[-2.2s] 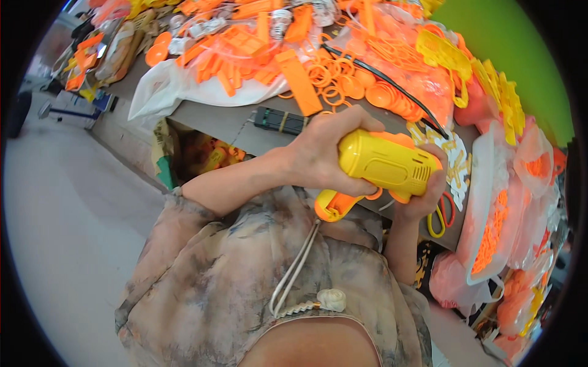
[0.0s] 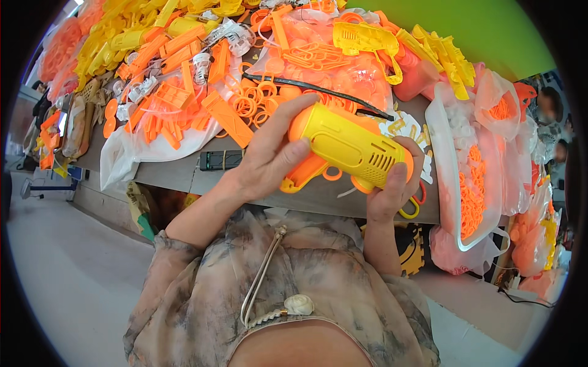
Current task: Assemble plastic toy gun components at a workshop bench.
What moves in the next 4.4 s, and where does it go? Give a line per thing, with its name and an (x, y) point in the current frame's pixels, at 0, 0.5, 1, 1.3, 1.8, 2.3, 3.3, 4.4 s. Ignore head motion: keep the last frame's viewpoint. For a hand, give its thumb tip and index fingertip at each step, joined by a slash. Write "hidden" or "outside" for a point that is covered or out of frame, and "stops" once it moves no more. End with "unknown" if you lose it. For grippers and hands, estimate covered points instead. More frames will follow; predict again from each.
yellow and orange toy bubble gun: (345, 147) (325, 185) (301, 230) (298, 249) (320, 150) (330, 160) (314, 184) (329, 168)
left hand: (308, 140)/(311, 98) (265, 165)/(284, 143) (282, 175)/(309, 179) (285, 211)/(317, 194) (266, 73)/(312, 104) (320, 176)/(318, 129) (311, 204)/(316, 159) (196, 126)/(190, 119)
right hand: (404, 163)/(401, 140) (357, 200)/(373, 165) (320, 252)/(337, 224) (321, 273)/(328, 261) (404, 159)/(383, 127) (385, 147)/(375, 136) (330, 208)/(332, 159) (367, 162)/(364, 141)

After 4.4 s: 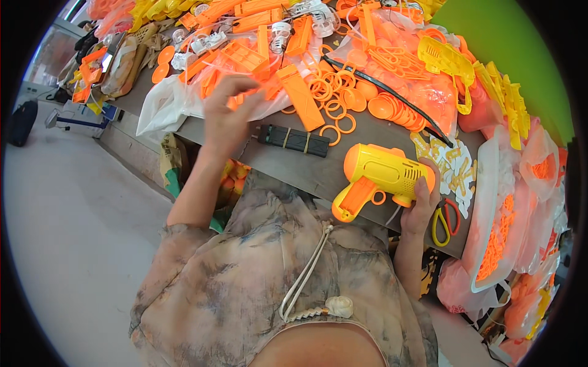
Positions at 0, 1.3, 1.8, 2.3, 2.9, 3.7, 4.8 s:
yellow and orange toy bubble gun: (381, 174) (379, 169) (380, 168) (382, 171) (377, 167) (374, 161) (383, 162)
left hand: (261, 96)/(255, 87) (219, 65)/(217, 59) (206, 56)/(206, 47) (170, 62)/(168, 54) (274, 90)/(271, 67) (348, 165)/(367, 150) (368, 172)/(374, 127)
right hand: (420, 179)/(421, 158) (418, 175)/(420, 156) (418, 175)/(419, 156) (419, 178)/(420, 159) (414, 176)/(417, 157) (558, 195)/(569, 200) (389, 180)/(404, 148)

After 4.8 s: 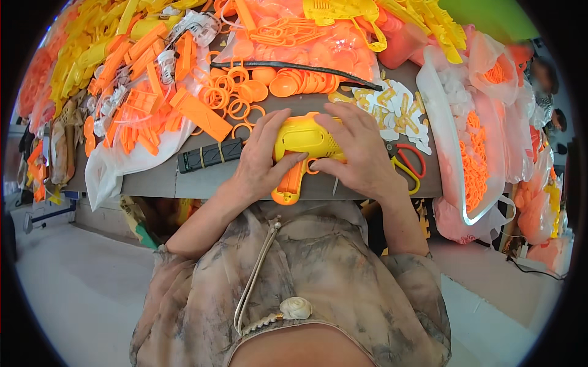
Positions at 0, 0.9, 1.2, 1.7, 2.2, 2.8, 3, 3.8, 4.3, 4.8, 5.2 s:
yellow and orange toy bubble gun: (308, 140) (314, 143) (311, 143) (312, 142) (300, 146) (311, 146) (317, 146) (317, 145) (319, 154) stops
orange oval trim ring: hidden hidden hidden (296, 32) (302, 140) (308, 144) stops
gold Bubble sticker: hidden hidden hidden hidden hidden hidden hidden (392, 91) (346, 125) (323, 123) (347, 139)
left hand: (299, 156)/(284, 111) (304, 159)/(294, 122) (304, 160)/(294, 122) (303, 157)/(291, 118) (301, 156)/(294, 119) (290, 147)/(290, 122) (294, 152)/(286, 116) (299, 158)/(289, 119) (326, 120)/(328, 129) (307, 122)/(304, 137) (326, 159)/(325, 148)
right hand: (322, 155)/(321, 118) (315, 37)/(315, 28) (272, 33)/(280, 26) (305, 34)/(311, 31) (313, 136)/(314, 131) (333, 132)/(334, 122) (394, 103)/(393, 91) (404, 95)/(402, 88) (362, 129)/(359, 122) (339, 147)/(358, 104) (335, 147)/(333, 133)

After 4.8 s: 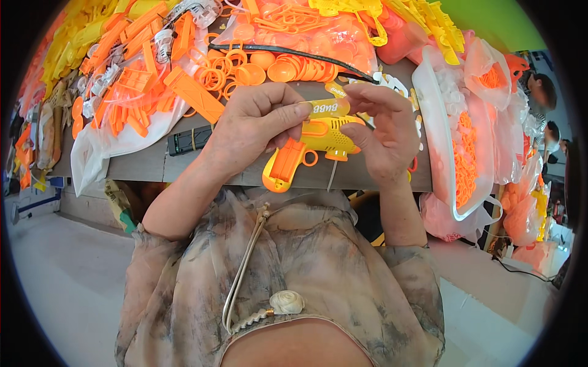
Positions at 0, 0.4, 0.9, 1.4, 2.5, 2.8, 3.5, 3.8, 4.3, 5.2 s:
yellow and orange toy bubble gun: (317, 136) (317, 136) (317, 136) (317, 136) (306, 134) (303, 134) (302, 132) (302, 133) (301, 133) (318, 134)
gold Bubble sticker: (325, 108) (348, 126) (329, 154) (311, 179) (325, 129) (309, 129) (309, 129) (304, 131) (304, 131) hidden
left hand: (309, 106)/(304, 121) (326, 143)/(325, 134) (317, 196)/(308, 186) (300, 168)/(296, 173) (275, 146)/(292, 127) (276, 146)/(293, 126) (276, 151)/(297, 128) (273, 152)/(294, 131) (272, 150)/(293, 128) (252, 115)/(251, 87)
right hand: (338, 133)/(362, 92) (336, 132)/(335, 118) (315, 193)/(325, 182) (317, 198)/(326, 187) (335, 137)/(341, 120) (321, 137)/(328, 115) (323, 147)/(327, 125) (320, 154)/(320, 127) (317, 158)/(318, 130) (273, 143)/(265, 121)

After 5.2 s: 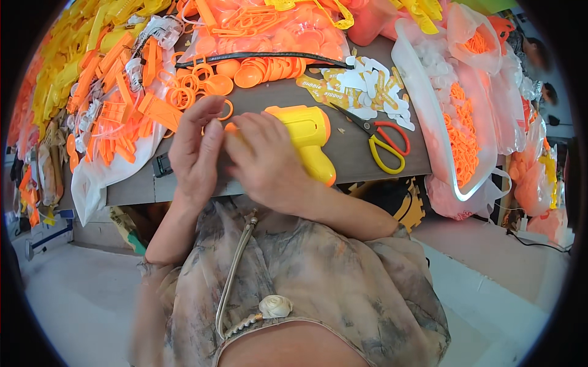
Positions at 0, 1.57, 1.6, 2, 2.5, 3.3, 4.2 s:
white sticker backing paper: hidden (245, 128) (246, 128) (238, 106) hidden hidden hidden
left hand: (218, 127)/(212, 100) (231, 129)/(236, 125) (231, 127)/(236, 124) (228, 109)/(237, 94) (236, 111)/(249, 101) (83, 180)/(82, 178) (108, 165)/(101, 157)
right hand: (246, 150)/(231, 130) (355, 45)/(359, 43) (357, 47)/(361, 46) (357, 41)/(356, 41) (251, 115)/(242, 108) (369, 106)/(364, 89) (367, 90)/(378, 86)

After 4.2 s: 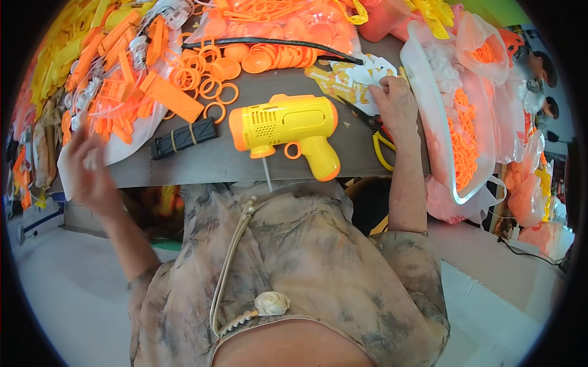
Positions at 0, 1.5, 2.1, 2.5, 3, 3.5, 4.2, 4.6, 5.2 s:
orange oval trim ring: hidden hidden hidden (271, 4) (286, 39) (304, 118) (296, 122) stops
left hand: (102, 145)/(95, 136) (265, 148)/(266, 118) (265, 148)/(266, 117) (247, 115)/(241, 89) (275, 40)/(270, 49) (267, 128)/(268, 89) (262, 150)/(280, 119) (261, 147)/(269, 109) (284, 97)/(286, 66)
right hand: (373, 88)/(385, 85) (300, 31)/(304, 22) (256, 4)/outside (283, 5)/outside (294, 44)/(285, 24) (313, 126)/(309, 103) (331, 110)/(336, 93) (366, 90)/(371, 88) (379, 75)/(370, 79)

